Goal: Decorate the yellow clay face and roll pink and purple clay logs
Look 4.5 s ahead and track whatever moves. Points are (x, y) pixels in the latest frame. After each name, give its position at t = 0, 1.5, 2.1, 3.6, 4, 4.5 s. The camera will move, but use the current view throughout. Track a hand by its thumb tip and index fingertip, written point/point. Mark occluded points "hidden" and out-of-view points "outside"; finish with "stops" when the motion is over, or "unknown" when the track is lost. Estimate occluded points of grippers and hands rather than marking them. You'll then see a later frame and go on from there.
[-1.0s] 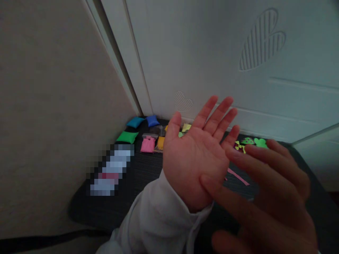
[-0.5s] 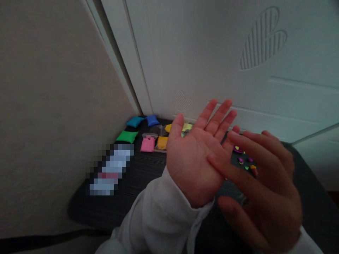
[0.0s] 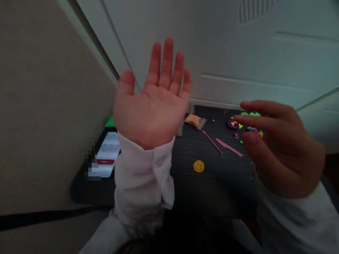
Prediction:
left hand: (140, 77)/(168, 51) (174, 85)/(208, 64) (173, 78)/(216, 58) (172, 83)/(212, 55) (173, 80)/(215, 54) (175, 91)/(204, 66)
right hand: (247, 139)/(238, 116) (211, 136)/(205, 131) (221, 139)/(212, 131) (225, 142)/(211, 127) (216, 141)/(210, 134) (213, 132)/(207, 123)

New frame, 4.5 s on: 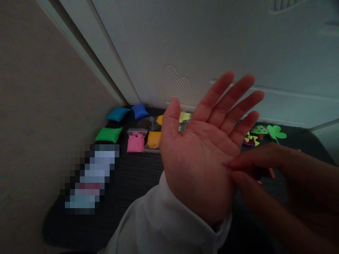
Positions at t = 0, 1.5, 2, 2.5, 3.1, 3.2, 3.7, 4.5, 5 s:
left hand: (177, 107)/(227, 69) (161, 96)/(209, 58) (146, 102)/(187, 59) (142, 97)/(183, 62) (145, 96)/(188, 63) (145, 96)/(188, 61) (144, 95)/(189, 60) (149, 100)/(191, 69) (152, 103)/(187, 80)

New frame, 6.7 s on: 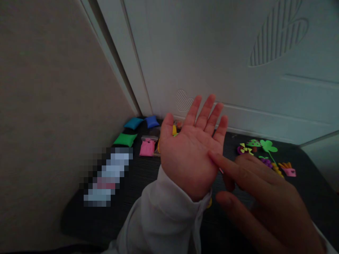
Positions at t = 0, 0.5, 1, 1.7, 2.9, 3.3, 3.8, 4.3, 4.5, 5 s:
tiny purple clay piece: (211, 158) (216, 165) (218, 168) hidden (219, 183) (218, 190) (219, 187) stops
left hand: (195, 106)/(229, 91) (215, 109)/(240, 87) (182, 103)/(223, 84) (186, 109)/(217, 90) (215, 194)/(219, 182) (216, 197)/(223, 188) (215, 197)/(215, 188) (214, 192)/(217, 187) stops
right hand: (219, 196)/(211, 162) (224, 179)/(221, 165) (226, 179)/(219, 169) (239, 201)/(237, 199) (222, 189)/(219, 185) (220, 196)/(219, 192) (223, 192)/(223, 189) (222, 191)/(222, 187) (221, 192)/(221, 186) (221, 193)/(219, 186)

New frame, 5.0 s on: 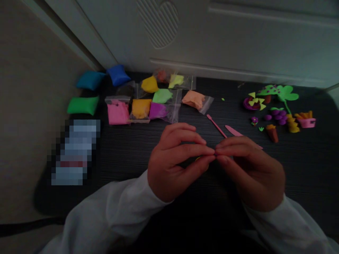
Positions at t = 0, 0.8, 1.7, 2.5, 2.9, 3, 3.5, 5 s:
tiny purple clay piece: (215, 153) (209, 148) (219, 161) (219, 163) hidden hidden hidden hidden
left hand: (207, 158)/(213, 153) (205, 154)/(208, 149) (212, 165)/(217, 161) (214, 170)/(219, 167) (210, 162)/(214, 158) (202, 157)/(207, 153) (202, 162)/(205, 160) (198, 159)/(206, 160)
right hand: (219, 161)/(217, 154) (219, 168)/(211, 152) (220, 167)/(217, 158) (222, 170)/(220, 164) (229, 159)/(225, 151) (225, 157)/(221, 148) (221, 164)/(215, 159) (219, 165)/(213, 161)

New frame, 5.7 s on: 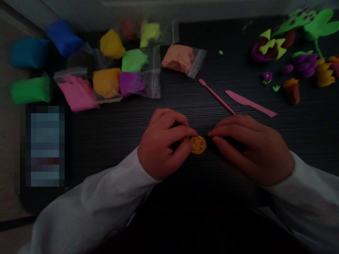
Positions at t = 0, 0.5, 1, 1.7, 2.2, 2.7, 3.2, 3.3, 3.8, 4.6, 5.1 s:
left hand: (189, 139)/(200, 138) (186, 137)/(195, 139) (186, 138)/(195, 138) (186, 138)/(195, 138) (176, 122)/(182, 120) (191, 110)/(191, 107) (182, 102)/(184, 103) (176, 99)/(177, 99) (178, 106)/(171, 91) (192, 115)/(188, 98) (191, 115)/(192, 93)
right hand: (218, 143)/(210, 138) (211, 147)/(199, 138) (210, 147)/(198, 136) (209, 146)/(199, 136) (211, 148)/(200, 140) (215, 141)/(204, 133) (240, 121)/(232, 108) (245, 116)/(236, 104) (272, 102)/(255, 93) (227, 123)/(214, 115) (209, 114)/(198, 108)

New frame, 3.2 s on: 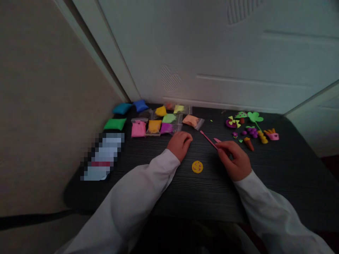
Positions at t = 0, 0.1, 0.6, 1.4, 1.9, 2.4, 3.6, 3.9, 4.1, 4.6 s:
tiny purple clay piece: hidden hidden hidden hidden (199, 144) (198, 148) (195, 162) (193, 160) (189, 158) (195, 164)
left hand: (192, 140)/(192, 141) (189, 138)/(189, 139) (191, 141)/(187, 134) (197, 146)/(195, 138) (196, 146)/(197, 137) (197, 150)/(198, 135) (194, 163)/(190, 145) (190, 163)/(190, 148) (187, 161)/(186, 144) (192, 166)/(195, 151)
right hand: (220, 152)/(216, 146) (222, 150)/(218, 144) (231, 145)/(225, 140) (213, 151)/(207, 147) (205, 147)/(200, 143) (204, 147)/(200, 143) (209, 141)/(205, 139) stops

